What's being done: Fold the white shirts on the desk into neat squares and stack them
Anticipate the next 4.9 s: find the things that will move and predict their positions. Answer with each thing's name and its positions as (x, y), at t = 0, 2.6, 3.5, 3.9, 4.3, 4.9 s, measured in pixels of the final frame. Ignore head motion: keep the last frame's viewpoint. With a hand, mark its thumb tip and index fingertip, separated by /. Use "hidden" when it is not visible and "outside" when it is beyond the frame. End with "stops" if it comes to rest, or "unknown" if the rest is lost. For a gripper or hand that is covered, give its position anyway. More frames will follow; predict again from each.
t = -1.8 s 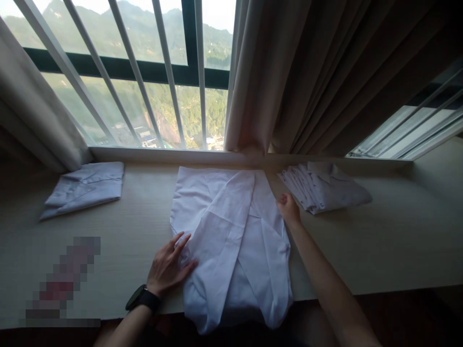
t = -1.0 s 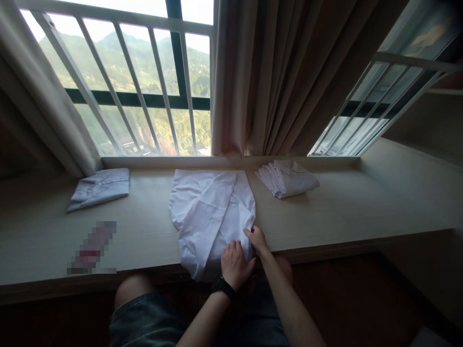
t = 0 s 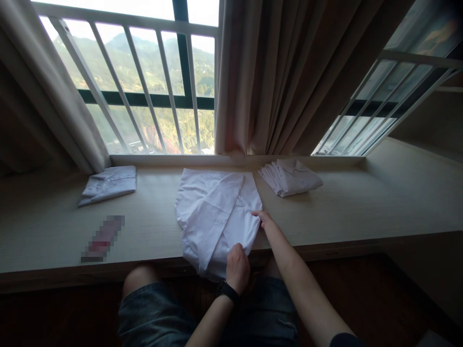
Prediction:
white collared shirt: (219, 220) (235, 208) (214, 224) (215, 218) (213, 207) (214, 209)
left hand: (241, 255)/(245, 255) (179, 181)/(184, 181) (179, 211)/(178, 198) (180, 200)/(174, 191) (175, 190)/(167, 183) (163, 234)/(171, 227)
right hand: (250, 213)/(252, 210) (289, 231)/(296, 232) (261, 216)/(261, 208) (242, 204)/(242, 197) (240, 191)/(242, 186) (275, 243)/(258, 228)

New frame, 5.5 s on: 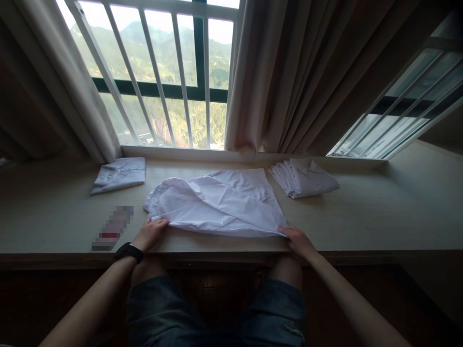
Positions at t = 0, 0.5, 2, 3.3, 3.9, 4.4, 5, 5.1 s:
white collared shirt: (218, 205) (219, 200) (212, 215) (210, 210) (211, 202) (209, 212) stops
left hand: (162, 228)/(171, 224) (169, 211)/(164, 215) (175, 193)/(170, 185) (235, 206)/(235, 198) (237, 209)/(240, 201) (237, 209)/(236, 214) (218, 209)/(218, 201) (214, 204)/(216, 202)
right hand: (293, 239)/(278, 229) (279, 204)/(284, 204) (204, 183)/(208, 178) (252, 178)/(246, 169) (262, 168)/(260, 168) (273, 211)/(269, 212) (272, 216)/(269, 213) (272, 216)/(269, 213)

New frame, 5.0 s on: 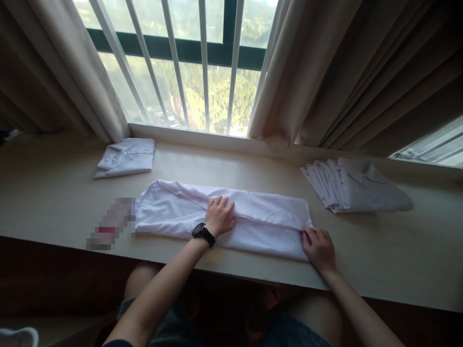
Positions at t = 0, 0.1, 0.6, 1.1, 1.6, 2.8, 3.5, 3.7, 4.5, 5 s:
white collared shirt: (221, 220) (221, 220) (223, 218) (223, 218) (224, 220) (219, 220) (221, 217) (224, 220) (230, 231) (230, 234)
left hand: (233, 217)/(234, 206) (230, 209)/(231, 206) (206, 201)/(212, 194) (186, 185)/(190, 184) (170, 183)/(169, 172) (171, 190)/(164, 183) (226, 222)/(231, 209) (227, 227)/(233, 215) (230, 236)/(233, 220) (231, 237)/(234, 222)
right hand: (304, 235)/(299, 229) (304, 235)/(300, 229) (304, 235)/(302, 231) (305, 236)/(304, 232) (305, 237)/(304, 236) (303, 234)/(300, 229) (304, 219)/(306, 224) (312, 225)/(311, 235) (323, 243)/(324, 250) (323, 225)/(324, 231)

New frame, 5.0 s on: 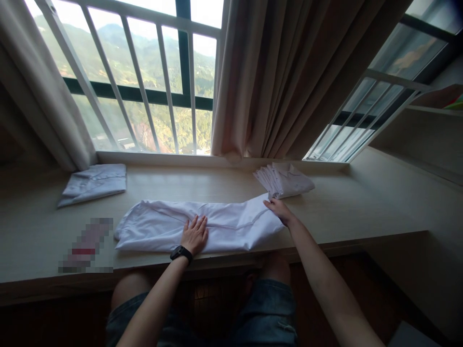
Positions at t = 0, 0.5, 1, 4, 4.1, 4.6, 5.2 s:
white collared shirt: (206, 227) (183, 228) (183, 228) (216, 229) (217, 230) (214, 227) (218, 238)
left hand: (207, 230)/(208, 218) (201, 233)/(204, 221) (195, 238)/(198, 222) (187, 256)/(204, 239) (188, 258)/(204, 241) (206, 259)/(208, 241) (198, 236)/(190, 229)
right hand: (262, 203)/(265, 208) (196, 217)/(199, 218) (196, 219)/(199, 221) unknown

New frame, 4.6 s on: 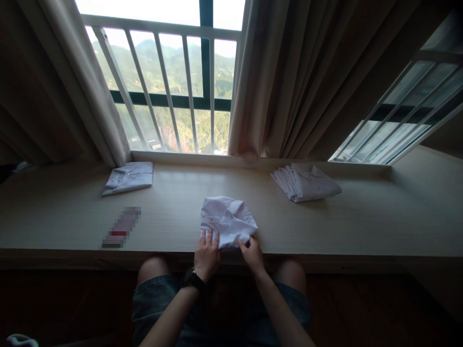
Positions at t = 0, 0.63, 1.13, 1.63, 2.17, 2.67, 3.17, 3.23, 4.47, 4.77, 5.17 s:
white collared shirt: (227, 222) (231, 233) stops
left hand: (218, 251)/(220, 234) (212, 229)/(204, 222) (215, 212)/(212, 209) (217, 210)/(214, 202) (217, 209)/(214, 206) (212, 221)/(208, 222) (214, 221)/(208, 221) (214, 223)/(207, 220) (235, 224)/(236, 212) (225, 216)/(219, 206) (211, 209)/(212, 210)
right hand: (240, 239)/(241, 236) (253, 241)/(257, 240) (253, 240)/(255, 239) (254, 228)/(254, 226) (252, 227)/(253, 228) (251, 239)/(254, 236) (252, 239)/(255, 237) (252, 239)/(256, 237) (238, 226)/(243, 215) (238, 226)/(245, 215) (244, 226)/(249, 218)

